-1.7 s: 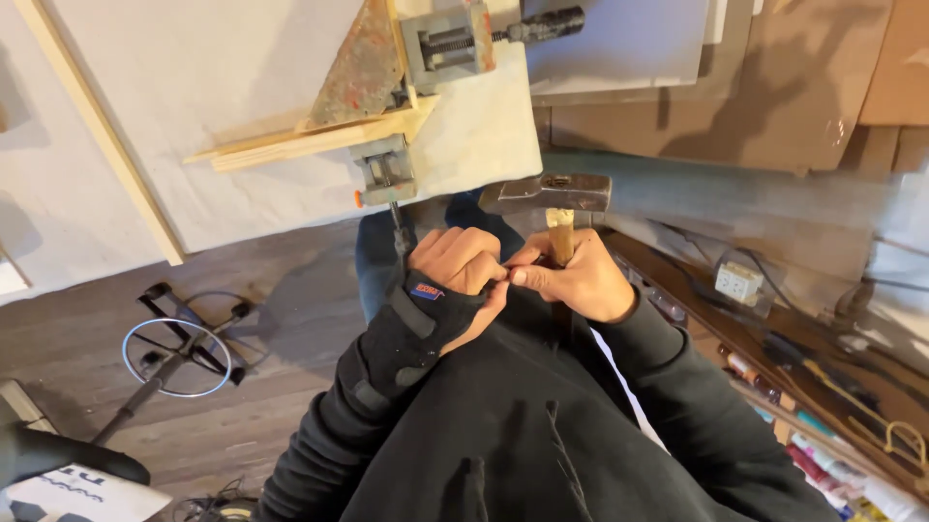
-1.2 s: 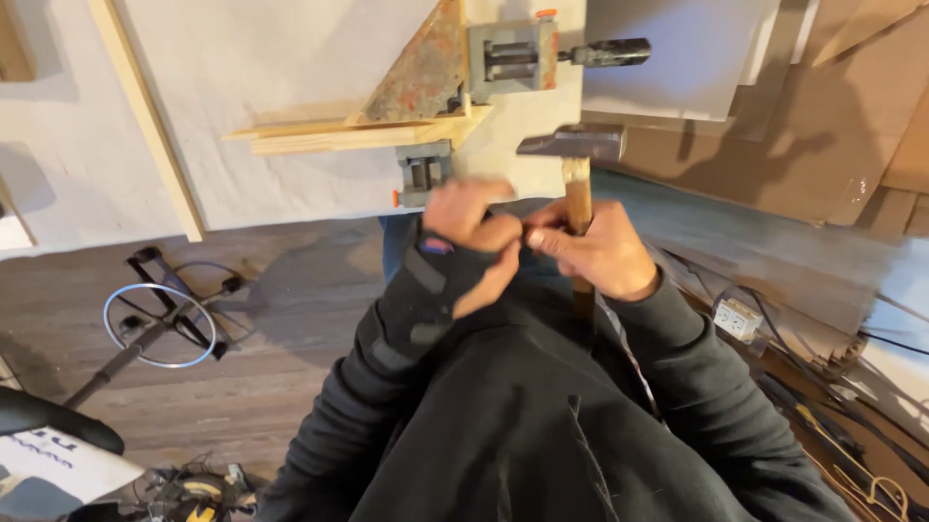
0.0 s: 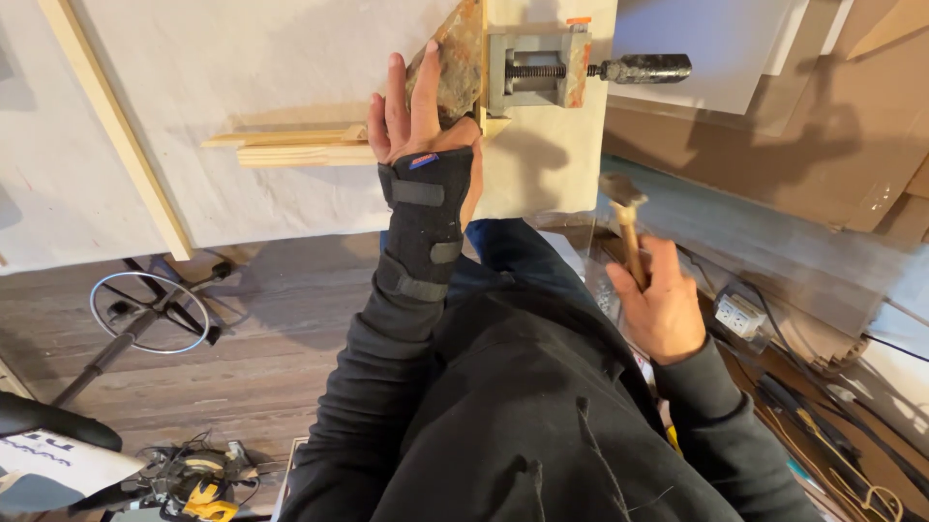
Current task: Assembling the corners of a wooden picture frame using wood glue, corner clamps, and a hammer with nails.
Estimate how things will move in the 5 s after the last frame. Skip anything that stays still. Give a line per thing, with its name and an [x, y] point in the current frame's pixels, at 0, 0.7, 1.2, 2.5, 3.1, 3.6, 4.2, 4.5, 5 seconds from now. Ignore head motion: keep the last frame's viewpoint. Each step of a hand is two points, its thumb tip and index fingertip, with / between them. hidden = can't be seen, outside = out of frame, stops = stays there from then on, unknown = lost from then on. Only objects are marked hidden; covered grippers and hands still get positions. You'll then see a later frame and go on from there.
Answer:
wooden-handled hammer: [630, 238] [543, 181] [533, 183] [563, 191] [541, 178] [545, 170] [524, 176] [527, 172] [613, 57]
paint-splattered trapezoid board: [456, 61] [456, 61] [456, 61] [439, 87] [431, 70] [431, 68] [441, 64] [437, 63] [433, 53]
left hand: [476, 127]/[466, 144] [474, 128]/[468, 135] [470, 133]/[468, 134] [447, 66]/[419, 12] [440, 67]/outside [436, 65]/outside [445, 62]/outside [442, 62]/outside [431, 67]/outside
right hand: [612, 271]/[636, 244] [536, 217]/[553, 181] [525, 213]/[538, 177] [578, 287]/[594, 248] [560, 290]/[564, 245] [561, 289]/[567, 244] [550, 280]/[551, 237] [555, 269]/[561, 229] [611, 198]/[633, 139]

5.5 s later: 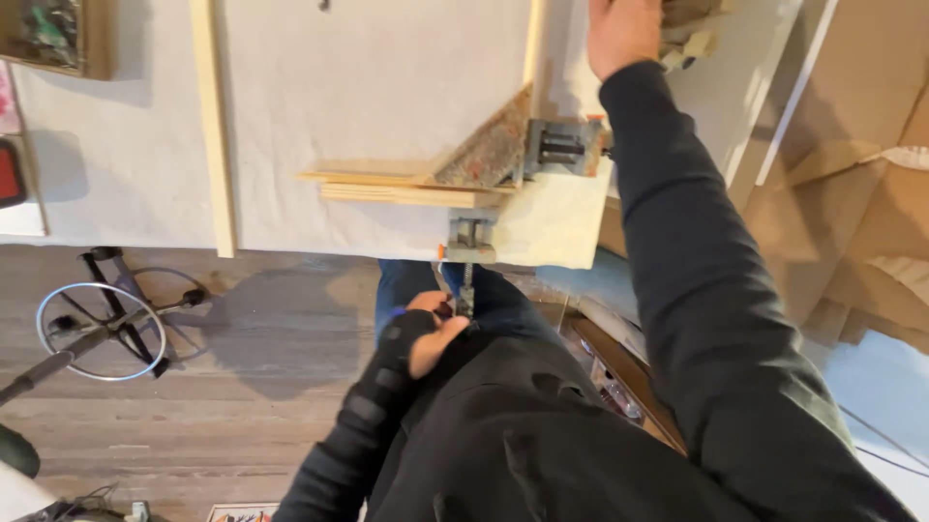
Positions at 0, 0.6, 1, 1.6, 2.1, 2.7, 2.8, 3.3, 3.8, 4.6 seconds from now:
wooden-handled hammer: [604, 104] [580, 52] stops
grey metal corner clamp: [508, 186] [531, 219] [483, 232] [478, 220] [467, 217] [462, 203] [460, 205] [469, 221] [467, 216] [471, 211]
L-shaped wooden frame piece: [515, 187] [537, 226] [487, 241] [471, 216] [471, 216] [471, 216] [471, 216] [471, 216] [471, 216] [465, 232]
paint-splattered trapezoid board: [489, 148] [530, 180] [485, 197] [447, 121] stops
short mitered wooden strip: [414, 196] [453, 194] [419, 192] [383, 161] stops
left hand: [463, 316]/[453, 302] [452, 311]/[446, 295] [398, 310]/[382, 296] [382, 304]/[378, 294] [345, 324]/[331, 300] [304, 282]/[323, 288] [315, 296]/[313, 284] [321, 286]/[329, 292] [436, 244]/[399, 192] [428, 252]/[398, 195]

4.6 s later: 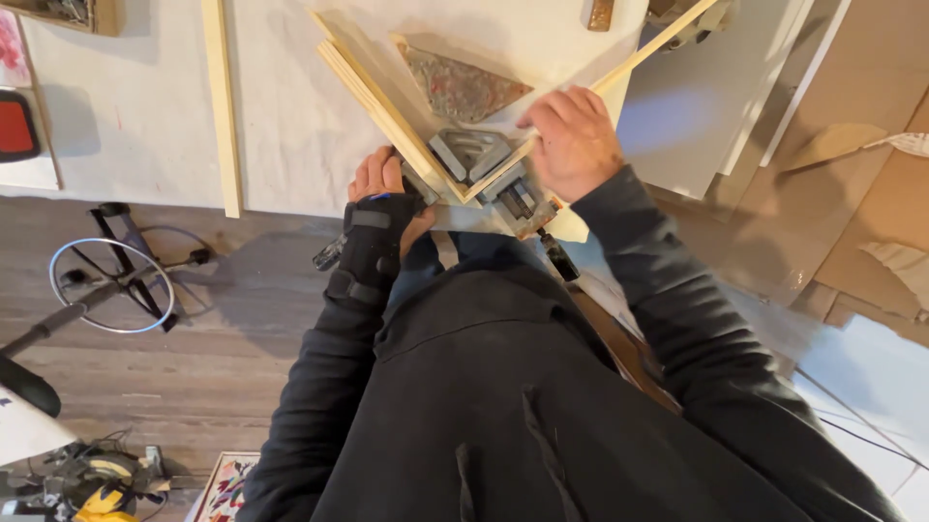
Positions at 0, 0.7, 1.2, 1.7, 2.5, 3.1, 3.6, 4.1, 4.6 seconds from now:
grey metal corner clamp: [473, 174] [448, 168] stops
L-shaped wooden frame piece: [466, 196] [466, 189] [465, 189] [494, 46] [491, 175] [493, 204] [508, 266] [521, 288] [421, 335]
left hand: [429, 213]/[400, 152] [433, 201]/[417, 133] [425, 177]/[427, 114] [455, 138]/[462, 78] [429, 246]/[442, 200] [418, 264]/[427, 224] [394, 291]/[402, 261] [380, 386]/[363, 351] [271, 385]/[264, 382]
right hand: [528, 148]/[526, 111] [552, 139]/[527, 133] [554, 138]/[532, 128] [601, 149]/[592, 112] [479, 216]/[496, 189] [499, 227]/[468, 217] [494, 354]/[465, 279] [434, 491]/[408, 348] outside/[297, 357]

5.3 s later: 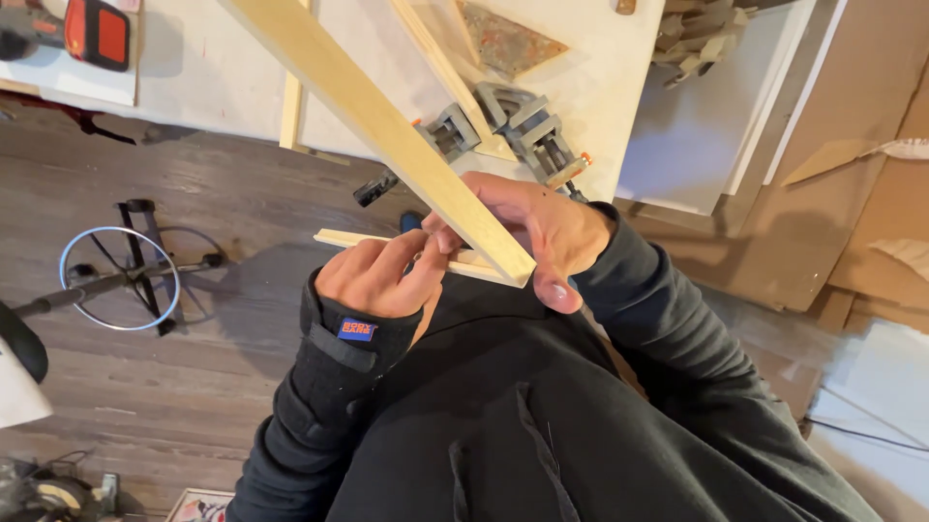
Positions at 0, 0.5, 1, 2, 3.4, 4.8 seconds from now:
L-shaped wooden frame piece: [515, 268] [521, 260] [516, 259] [402, 111] [471, 103] [122, 211]
left hand: [425, 251]/[437, 238] [434, 254]/[441, 241] [432, 256]/[443, 230] [341, 223]/[357, 169] [398, 204]/[424, 156] [127, 213]/[97, 201]
right hand: [566, 299]/[433, 219] [542, 279]/[428, 212] [542, 266]/[436, 215] [555, 161]/[557, 178] [596, 210]/[614, 194] [565, 177]/[568, 216]

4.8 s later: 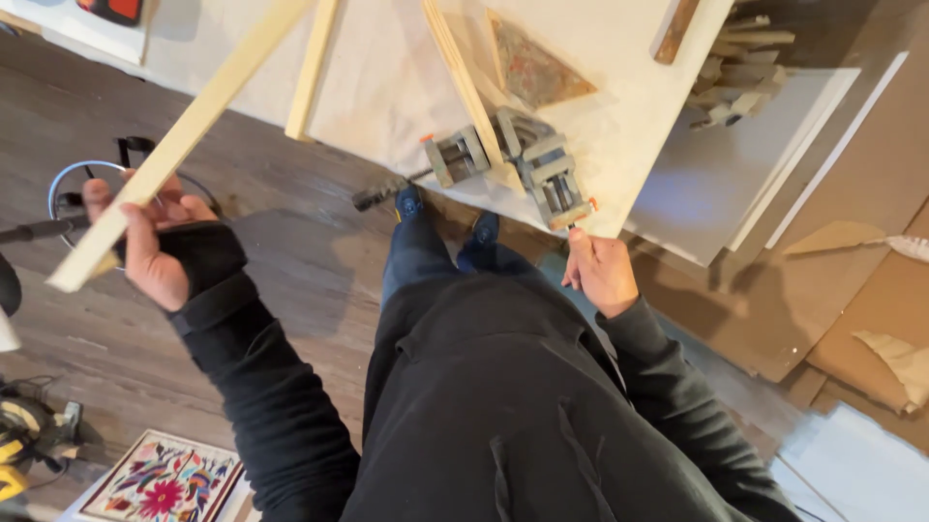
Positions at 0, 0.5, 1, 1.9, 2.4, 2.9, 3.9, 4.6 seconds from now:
grey metal corner clamp: [514, 154] [514, 154] [514, 154] [553, 168] [546, 186] [566, 174] [611, 179] [611, 179]
L-shaped wooden frame piece: [123, 210] [232, 145] [240, 85] [336, 9] outside stops
short mitered wooden strip: [466, 87] [466, 87] [466, 87] [466, 87] [466, 87] [493, 120] [515, 154] [497, 145]
yellow and black utility knife: hidden hidden hidden hidden hidden hidden [679, 317] [660, 283]
left hand: [129, 209]/[101, 192] [219, 150]/[214, 122] [258, 159]/[243, 131] [318, 92]/[314, 50] [427, 205]/[419, 162] [468, 210]/[477, 197] [514, 170]/[539, 154] [549, 235]/[566, 208]
right hand: [575, 233]/[571, 271] [353, 99]/[297, 65] [266, 34]/[268, 37] [569, 181]/[569, 169] unknown

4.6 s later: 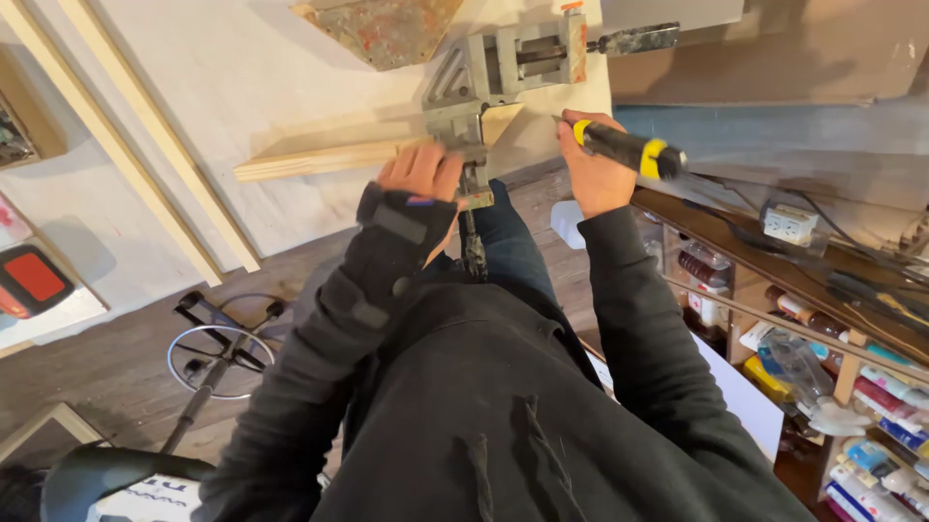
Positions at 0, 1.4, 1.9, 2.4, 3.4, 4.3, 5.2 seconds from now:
grey metal corner clamp: [479, 90] [489, 77] [489, 68] [489, 70] [485, 76] [484, 73] [454, 94]
yellow and black utility knife: [624, 148] [547, 185] [551, 157] [566, 137] [572, 151] [546, 159] [557, 219]
left hand: [460, 202]/[453, 164] [460, 159]/[458, 134] [463, 162]/[459, 139] [462, 157]/[458, 140] [454, 168]/[456, 139] [453, 169]/[452, 148] [480, 210]/[470, 195]
right hand: [558, 130]/[565, 119] [516, 132]/[521, 124] [517, 122]/[517, 111] [515, 108]/[523, 102] [521, 130]/[525, 116] [510, 133]/[510, 122] [511, 203]/[500, 201]

